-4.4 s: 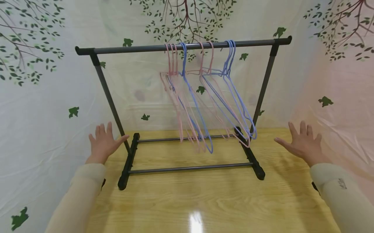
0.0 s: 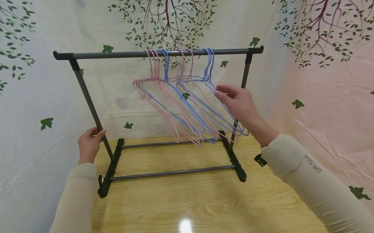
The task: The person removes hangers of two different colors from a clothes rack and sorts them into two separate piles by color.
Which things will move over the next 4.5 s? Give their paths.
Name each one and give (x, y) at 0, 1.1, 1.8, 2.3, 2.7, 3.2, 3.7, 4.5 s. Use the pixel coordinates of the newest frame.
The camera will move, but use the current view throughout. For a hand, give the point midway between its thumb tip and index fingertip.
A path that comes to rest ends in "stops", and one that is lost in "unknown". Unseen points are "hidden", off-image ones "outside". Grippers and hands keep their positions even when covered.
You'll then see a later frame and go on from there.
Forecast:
pink wire hanger: (203, 106) (203, 105) (205, 105) (209, 101) (212, 103) (219, 107) (228, 112) (242, 114)
right hand: (216, 90) (210, 108) (212, 106) (218, 106) (224, 109) (235, 121) (247, 133) (265, 142)

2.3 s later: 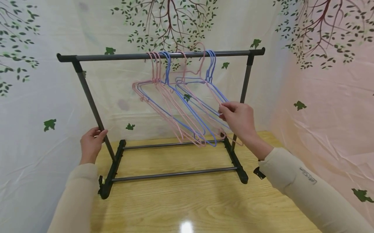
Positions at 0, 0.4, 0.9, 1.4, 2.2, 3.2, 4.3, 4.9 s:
pink wire hanger: (210, 102) (213, 105) (221, 108) (229, 113) (243, 114) (287, 98) (295, 121) (272, 146)
right hand: (220, 107) (226, 111) (237, 122) (249, 134) (267, 143) (304, 133) (311, 143) (290, 160)

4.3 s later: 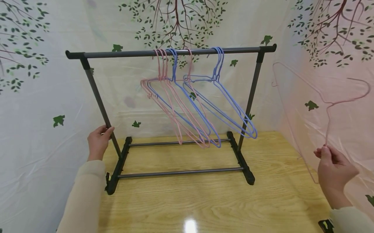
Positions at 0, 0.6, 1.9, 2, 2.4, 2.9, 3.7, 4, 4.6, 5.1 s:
pink wire hanger: (308, 123) (282, 149) (278, 168) stops
right hand: (323, 145) (299, 162) (298, 167) (297, 165) (292, 154) (289, 129) (234, 95) (219, 96) (200, 101) (202, 102)

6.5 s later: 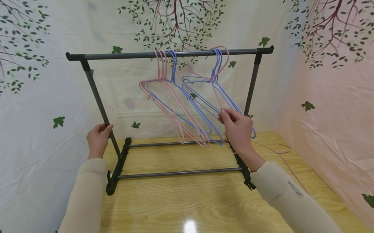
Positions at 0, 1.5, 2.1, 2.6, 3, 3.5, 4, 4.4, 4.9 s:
pink wire hanger: (210, 104) (242, 109) (270, 100) (283, 104) (298, 107) (305, 110) (310, 116) (293, 137) (273, 155)
right hand: (221, 111) (261, 125) (291, 122) (303, 123) (315, 126) (324, 129) (326, 133) (307, 145) (286, 159)

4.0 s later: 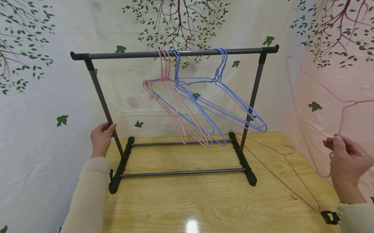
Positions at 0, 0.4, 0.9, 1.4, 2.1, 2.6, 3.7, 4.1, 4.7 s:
pink wire hanger: (321, 118) hidden hidden (274, 162) (283, 166) (286, 168) stops
right hand: (335, 135) (314, 147) (292, 161) (287, 165) (294, 166) (298, 161) (286, 119) (276, 98) (243, 85)

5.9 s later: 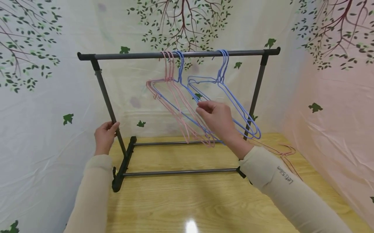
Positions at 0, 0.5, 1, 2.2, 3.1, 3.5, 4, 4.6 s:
pink wire hanger: (185, 109) (185, 109) (186, 108) (195, 108) (216, 109) (224, 114) (237, 110) (264, 91)
right hand: (197, 107) (195, 113) (198, 112) (216, 119) (239, 135) (249, 141) (262, 141) (287, 130)

